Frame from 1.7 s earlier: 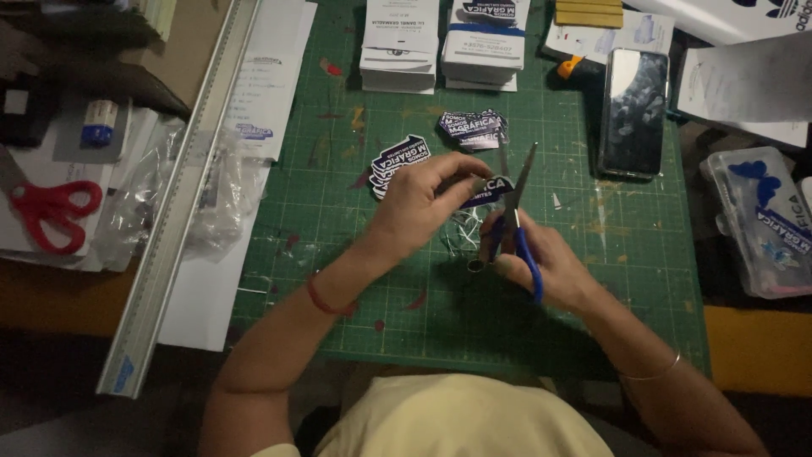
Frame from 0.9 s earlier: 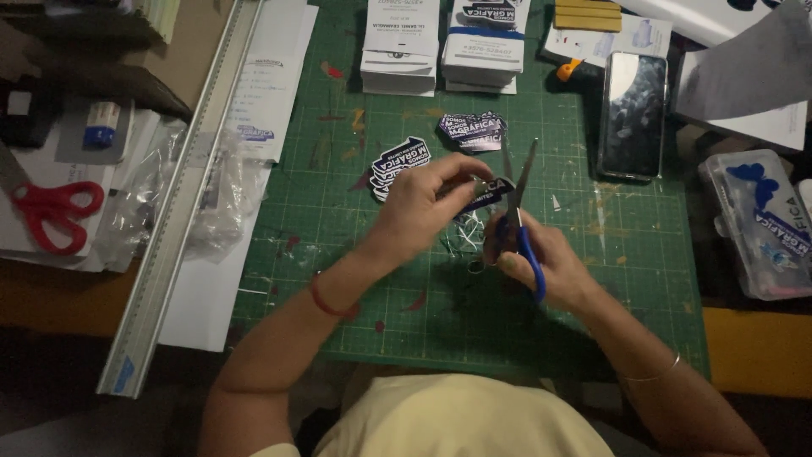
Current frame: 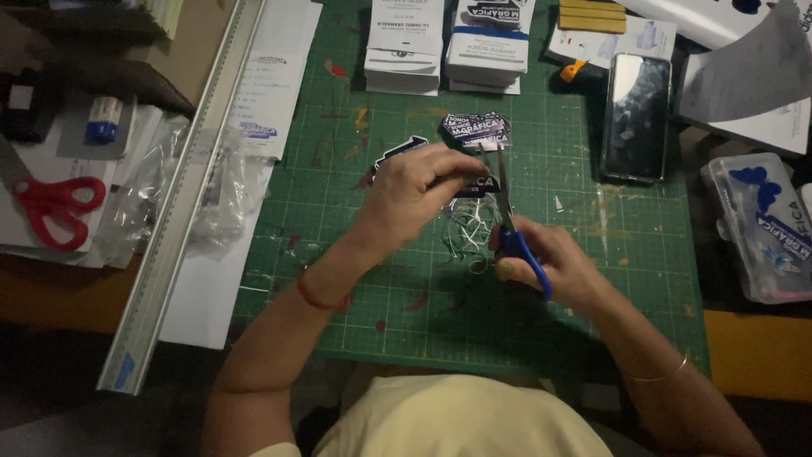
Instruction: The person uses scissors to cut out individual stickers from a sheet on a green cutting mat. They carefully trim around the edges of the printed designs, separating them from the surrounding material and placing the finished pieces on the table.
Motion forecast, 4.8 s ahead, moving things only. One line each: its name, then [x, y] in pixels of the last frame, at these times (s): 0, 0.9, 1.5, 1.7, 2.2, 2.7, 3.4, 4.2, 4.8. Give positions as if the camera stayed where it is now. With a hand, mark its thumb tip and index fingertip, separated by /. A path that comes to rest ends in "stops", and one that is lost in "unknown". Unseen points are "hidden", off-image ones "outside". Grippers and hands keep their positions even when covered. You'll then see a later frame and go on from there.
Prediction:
blue-handled scissors: [507, 220] [524, 211] [513, 219] [512, 219] [511, 219] [514, 217] [504, 224] stops
navy M Gráfica sticker: [471, 185] [480, 160] [474, 177] [474, 175] [475, 179] [480, 169] [482, 166] [484, 171] [490, 165]
left hand: [464, 182]/[485, 169] [487, 205]/[478, 143] [488, 197]/[476, 215] [484, 198]/[474, 215] [482, 195]/[467, 213] [484, 202]/[475, 223] [485, 192]/[474, 202] [483, 195]/[461, 213] [477, 181]/[473, 196]

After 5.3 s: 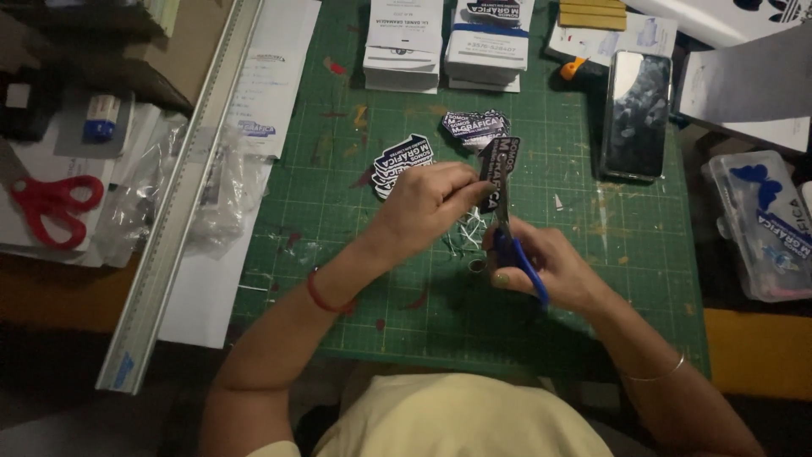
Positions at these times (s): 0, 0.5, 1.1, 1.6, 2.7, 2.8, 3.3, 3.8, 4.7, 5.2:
blue-handled scissors: [504, 225] [513, 225] [511, 224] [513, 224] [518, 226] stops
navy M Gráfica sticker: [496, 171] [500, 178] [501, 179] [502, 180] [506, 187] [509, 185] [505, 195] [500, 198] [506, 206] [510, 205]
left hand: [487, 187]/[476, 202] [500, 192]/[486, 213] [494, 193]/[473, 218] [499, 198]/[481, 223] [502, 206]/[483, 235] [505, 222]/[488, 235] [503, 204]/[492, 223] [493, 200]/[487, 218] [496, 209]/[492, 228] [504, 204]/[498, 228]
right hand: [486, 282]/[489, 260] [492, 275]/[495, 266] [492, 276]/[488, 255] [487, 274]/[485, 251] [492, 271]/[491, 256] [493, 276]/[493, 256] [494, 274]/[491, 256] [497, 276]/[493, 258] [493, 273]/[490, 258] [498, 269]/[493, 260]

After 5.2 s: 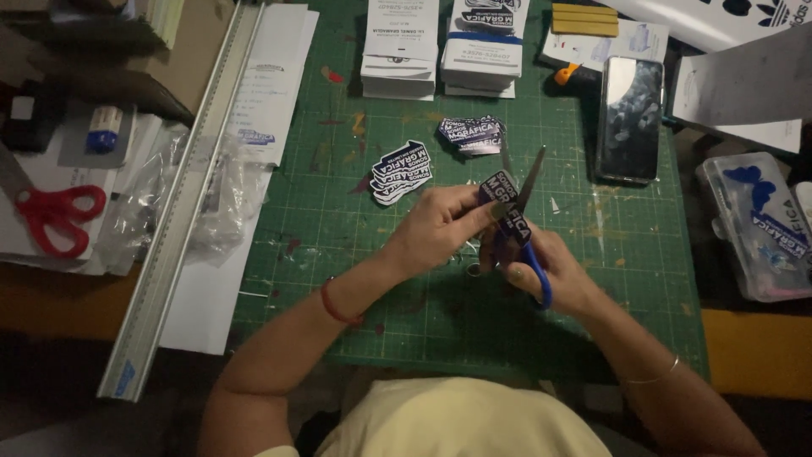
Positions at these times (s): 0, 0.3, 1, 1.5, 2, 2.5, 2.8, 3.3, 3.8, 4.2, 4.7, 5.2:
blue-handled scissors: [518, 226] [518, 224] [510, 227] [510, 230] [511, 227] [511, 225] [509, 229] [518, 224] [562, 205] [560, 205] [546, 210] [544, 211]
navy M Gráfica sticker: [506, 207] [507, 209] [492, 221] [492, 229] [492, 233] [489, 233] [484, 238] [482, 239] [448, 120] [466, 126] [470, 132] [470, 132]
left hand: [500, 206]/[495, 230] [501, 207]/[493, 233] [486, 219]/[476, 238] [486, 226]/[474, 245] [486, 233]/[481, 251] [484, 232]/[482, 250] [480, 238]/[472, 254] [474, 240]/[463, 253] [450, 127]/[461, 108] [486, 139]/[469, 128] [414, 155]/[391, 140] [408, 159]/[403, 140]
right hand: [495, 270]/[491, 262] [489, 270]/[488, 260] [499, 279]/[489, 258] [493, 286]/[488, 263] [493, 283]/[489, 267] [489, 282]/[491, 267] [501, 288]/[493, 266] [504, 283]/[502, 267] [550, 250]/[531, 236] [547, 248]/[531, 240] [535, 253]/[519, 238] [519, 253]/[513, 234]

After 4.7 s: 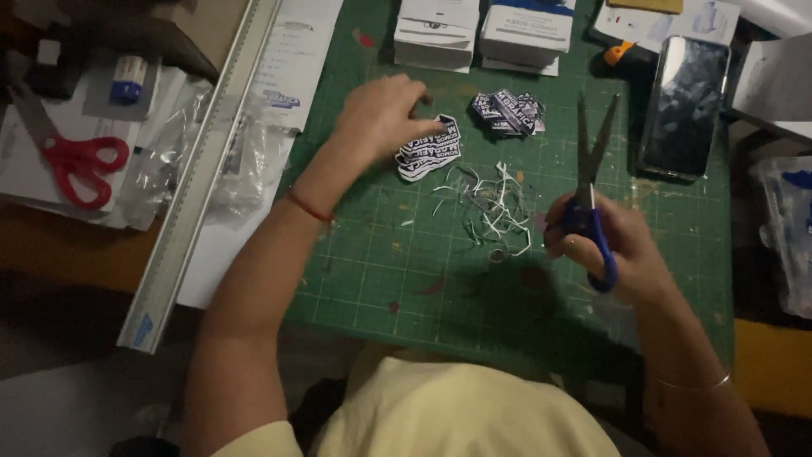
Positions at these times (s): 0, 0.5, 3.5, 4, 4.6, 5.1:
blue-handled scissors: [585, 201] [581, 202] [602, 190] [619, 181] [627, 185] [640, 182]
navy M Gráfica sticker with white border: [429, 133] [433, 132] [540, 223] [549, 210] [554, 212] [552, 195]
right hand: [567, 246]/[550, 228] [548, 244]/[544, 223] [555, 218]/[567, 188] [574, 209]/[589, 177] [579, 217]/[589, 185] [566, 195]/[600, 172]

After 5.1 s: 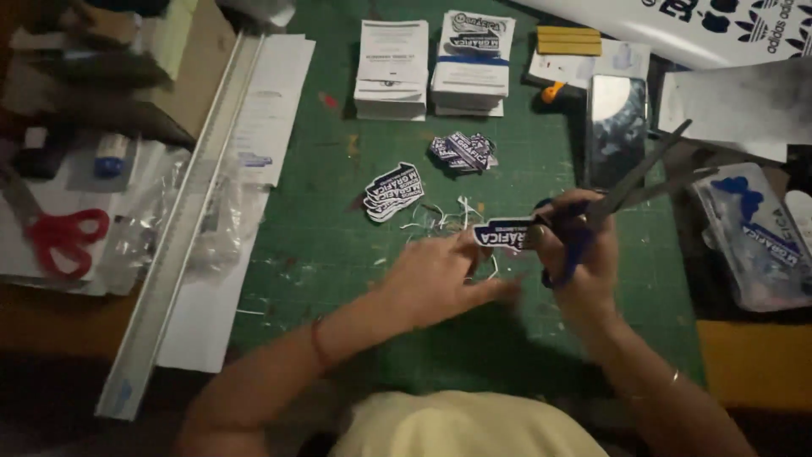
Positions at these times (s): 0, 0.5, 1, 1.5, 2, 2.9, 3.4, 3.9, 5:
blue-handled scissors: [596, 213] [537, 241] [505, 253] [507, 254] [510, 255] [512, 252] [512, 248] [542, 232] [499, 257]
navy M Gráfica sticker with white border: [510, 234] [477, 214] [475, 224] [478, 220] [480, 221] [481, 225] [483, 223] [507, 228] [495, 213]
left hand: [509, 284]/[479, 264] [479, 212]/[486, 226] [489, 226]/[488, 231] [486, 229]/[472, 249] [489, 228]/[472, 255] [497, 235]/[481, 264] [493, 235]/[487, 258] [495, 260]/[499, 248] [474, 229]/[454, 243]
right hand: [532, 230]/[560, 206] [504, 277]/[507, 240] [483, 304]/[490, 281] [489, 306]/[490, 276] [489, 305]/[489, 278] [490, 301]/[490, 280] [494, 290]/[492, 277] [511, 254]/[517, 245] [482, 304]/[487, 280]

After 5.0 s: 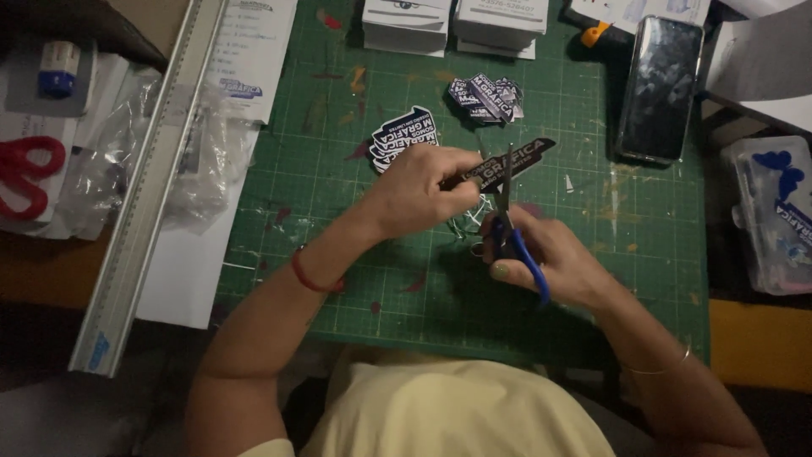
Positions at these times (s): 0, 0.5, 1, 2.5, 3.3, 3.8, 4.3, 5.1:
blue-handled scissors: [504, 216] [509, 212] [508, 214] [515, 210] [516, 207] [511, 211] [510, 211] [523, 209]
navy M Gráfica sticker with white border: [504, 165] [512, 161] [508, 161] [513, 161] [515, 156] [521, 163] [520, 165] [512, 166]
left hand: [479, 183]/[455, 198] [478, 183]/[487, 179] [492, 172]/[481, 187] [498, 177]/[494, 189] [498, 175]/[493, 194] [496, 178]/[488, 195] [493, 173]/[488, 184] [515, 194]/[501, 232]
right hand: [482, 266]/[488, 240] [486, 270]/[490, 245] [487, 270]/[483, 238] [487, 269]/[484, 231] [494, 260]/[493, 250] [494, 265]/[494, 244] [492, 267]/[494, 244] [500, 273]/[496, 245]

